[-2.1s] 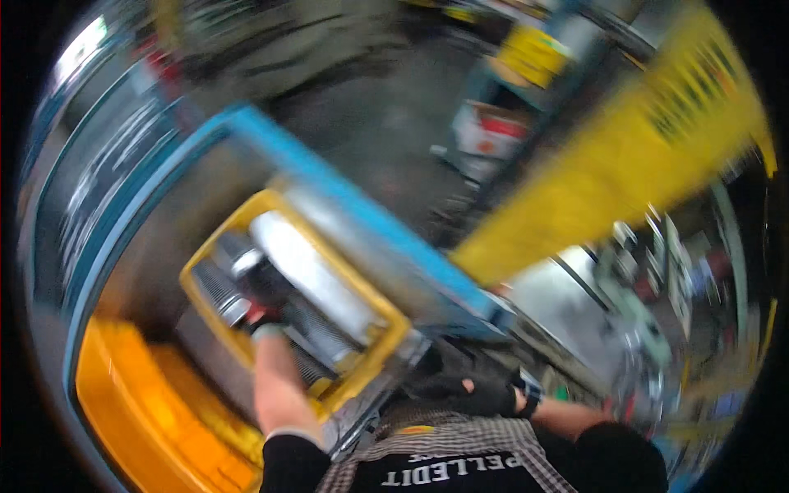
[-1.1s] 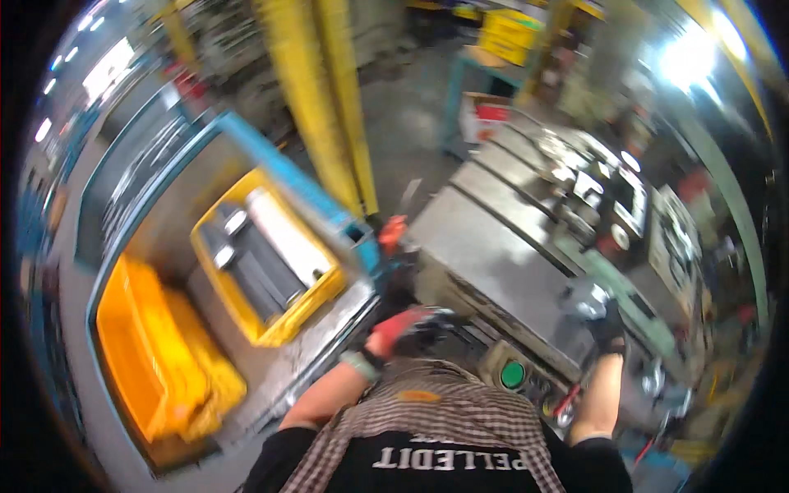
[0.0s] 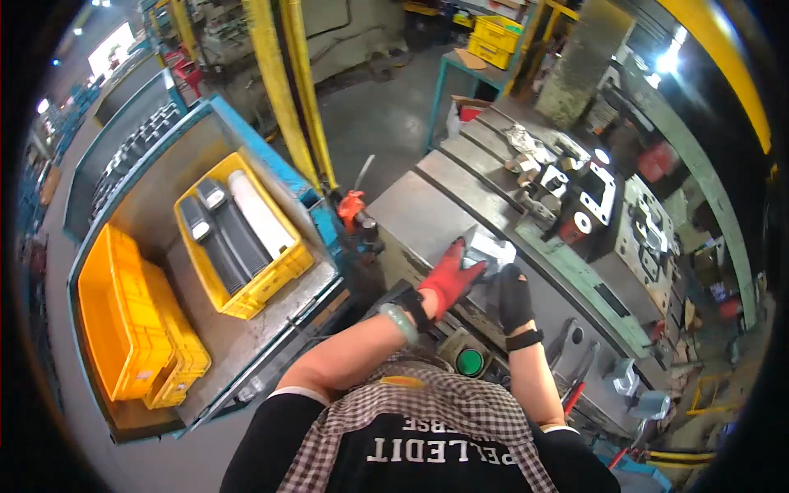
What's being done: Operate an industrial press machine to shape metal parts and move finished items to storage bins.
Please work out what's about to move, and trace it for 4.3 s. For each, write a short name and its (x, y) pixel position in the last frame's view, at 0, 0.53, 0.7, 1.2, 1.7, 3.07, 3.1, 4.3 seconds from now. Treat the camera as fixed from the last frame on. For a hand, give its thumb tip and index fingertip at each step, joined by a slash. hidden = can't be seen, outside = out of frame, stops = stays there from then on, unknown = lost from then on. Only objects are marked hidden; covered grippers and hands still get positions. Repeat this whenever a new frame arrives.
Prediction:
stack of stamped metal parts: (488, 251) (489, 249) (465, 258) (353, 262) (237, 218) (241, 181) stops
left hand: (485, 265)/(464, 240) (468, 255)/(461, 237) (438, 261)/(433, 236) (327, 290)/(315, 261) (224, 221)/(230, 212) (247, 175)/(248, 183) (249, 174)/(250, 183) (240, 186)/(247, 179)
right hand: (493, 277)/(495, 282) (532, 264)/(521, 247) (508, 259)/(498, 242) (372, 289)/(366, 270) (286, 238)/(278, 210) (323, 228)/(316, 207) (324, 228)/(318, 207) (326, 223)/(309, 202)

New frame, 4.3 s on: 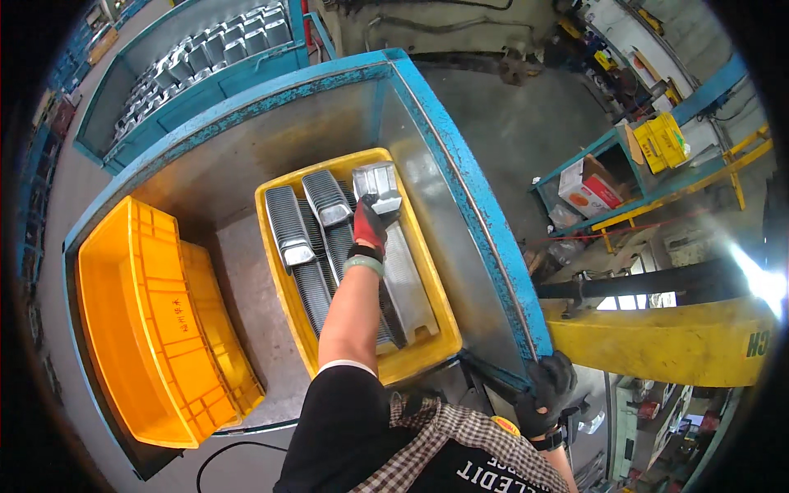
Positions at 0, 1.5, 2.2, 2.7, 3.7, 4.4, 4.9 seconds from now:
stack of stamped metal parts: (376, 187) (367, 178) (375, 200) (351, 268) (353, 238) (324, 284) (313, 272)
left hand: (368, 195)/(379, 188) (365, 181)/(375, 176) (379, 224)/(380, 214) (364, 283)/(375, 278) (359, 237)/(365, 234) (320, 285)/(326, 277) (307, 271)/(308, 267)

